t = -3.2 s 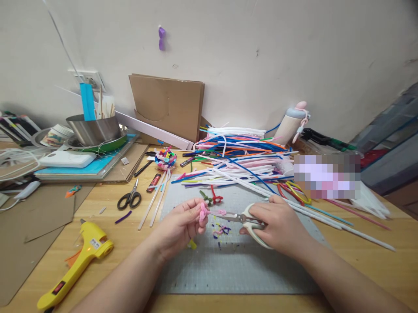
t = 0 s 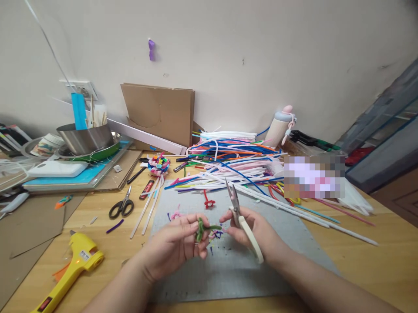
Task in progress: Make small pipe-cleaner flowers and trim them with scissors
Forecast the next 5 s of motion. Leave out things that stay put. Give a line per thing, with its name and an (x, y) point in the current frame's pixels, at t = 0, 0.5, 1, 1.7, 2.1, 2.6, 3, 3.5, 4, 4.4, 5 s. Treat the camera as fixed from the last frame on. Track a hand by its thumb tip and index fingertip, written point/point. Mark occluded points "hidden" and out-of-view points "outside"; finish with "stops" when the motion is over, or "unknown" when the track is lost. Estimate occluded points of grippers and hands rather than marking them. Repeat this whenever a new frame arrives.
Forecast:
white-handled scissors: (238, 218) (232, 222) (234, 220) (230, 224) (230, 226) (232, 227) stops
green pipe-cleaner flower: (202, 230) (208, 240) (209, 236) (193, 221) stops
left hand: (201, 226)/(208, 228) (213, 240)/(219, 239) (215, 238)/(215, 233) (196, 219)/(198, 213) (196, 222)/(198, 212) stops
right hand: (226, 230)/(224, 222) (222, 238)/(226, 239) (222, 232)/(229, 235) (236, 228)/(239, 225) (233, 231)/(239, 228) (234, 233)/(244, 232) (233, 233)/(241, 230) (231, 236)/(241, 232) (232, 235)/(245, 235) (232, 236)/(242, 232) (231, 239)/(244, 237)

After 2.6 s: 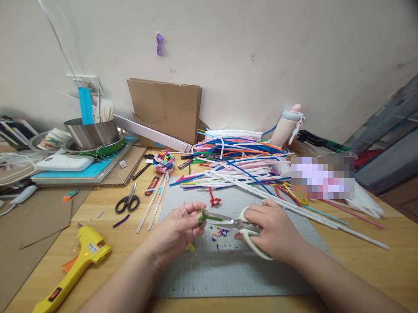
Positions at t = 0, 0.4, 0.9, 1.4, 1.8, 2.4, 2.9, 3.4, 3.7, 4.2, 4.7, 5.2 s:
white-handled scissors: (239, 224) (237, 224) (237, 225) (239, 226) (238, 225) (238, 227) (241, 226) (242, 219) (243, 217) (240, 219) stops
right hand: (241, 231)/(252, 230) (240, 231)/(249, 228) (239, 234)/(248, 230) (240, 233)/(252, 233) (240, 234)/(250, 230) (238, 237)/(251, 235) (240, 229)/(257, 233) (242, 226)/(253, 225) (244, 223)/(252, 223) (241, 225)/(252, 223) stops

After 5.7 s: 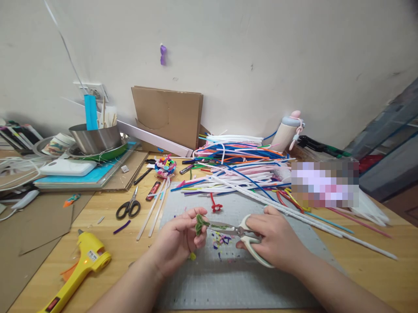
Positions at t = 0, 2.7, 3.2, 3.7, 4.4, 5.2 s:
white-handled scissors: (241, 232) (264, 230) (262, 232) (251, 214) (241, 226) (239, 227)

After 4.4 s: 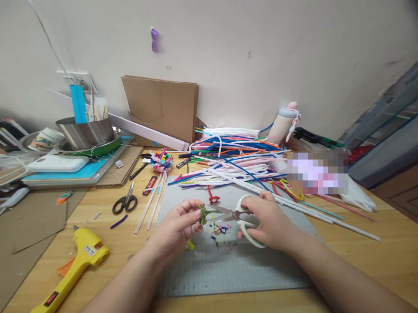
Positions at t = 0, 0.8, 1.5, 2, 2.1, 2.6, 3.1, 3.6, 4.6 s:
right hand: (238, 232)/(244, 216) (238, 235)/(241, 214) (241, 227)/(245, 222) (241, 225)/(252, 226) (241, 225)/(251, 226) (242, 226)/(249, 223) (244, 221)/(252, 222) stops

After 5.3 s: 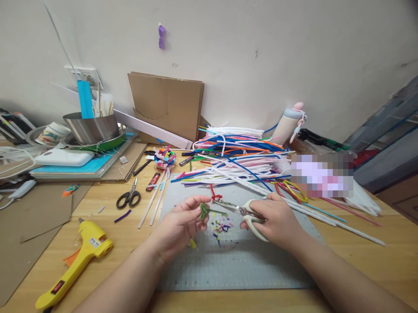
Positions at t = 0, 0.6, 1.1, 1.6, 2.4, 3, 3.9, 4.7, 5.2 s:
left hand: (205, 210)/(210, 200) (202, 201)/(203, 204) (205, 204)/(205, 203) (204, 204)/(204, 202) (206, 207)/(206, 207) stops
right hand: (247, 217)/(259, 221) (248, 218)/(254, 216) (247, 214)/(256, 215) (248, 215)/(257, 214) (247, 218)/(252, 215) (247, 218)/(252, 216) (244, 223)/(252, 222) (245, 222)/(257, 226) (244, 226)/(254, 225)

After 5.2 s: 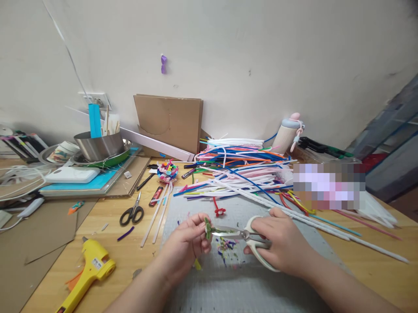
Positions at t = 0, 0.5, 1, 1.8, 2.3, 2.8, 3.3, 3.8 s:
white-handled scissors: (246, 236) (245, 236) (245, 236) (252, 222) (251, 226) stops
green pipe-cleaner flower: (209, 230) (209, 230) (208, 229) (207, 221) (205, 221) (208, 224) stops
left hand: (209, 225)/(209, 222) (209, 225)/(210, 220) (208, 224)/(210, 219) (205, 217)/(209, 219) (205, 216)/(208, 219) (207, 219)/(208, 220) (208, 219)/(207, 219) (206, 223)/(210, 219)
right hand: (250, 242)/(260, 241) (251, 241)/(263, 244) (248, 243)/(264, 245) (255, 231)/(267, 233) (252, 235)/(263, 231) (254, 234)/(265, 235) (254, 234)/(267, 238) (256, 237)/(267, 236)

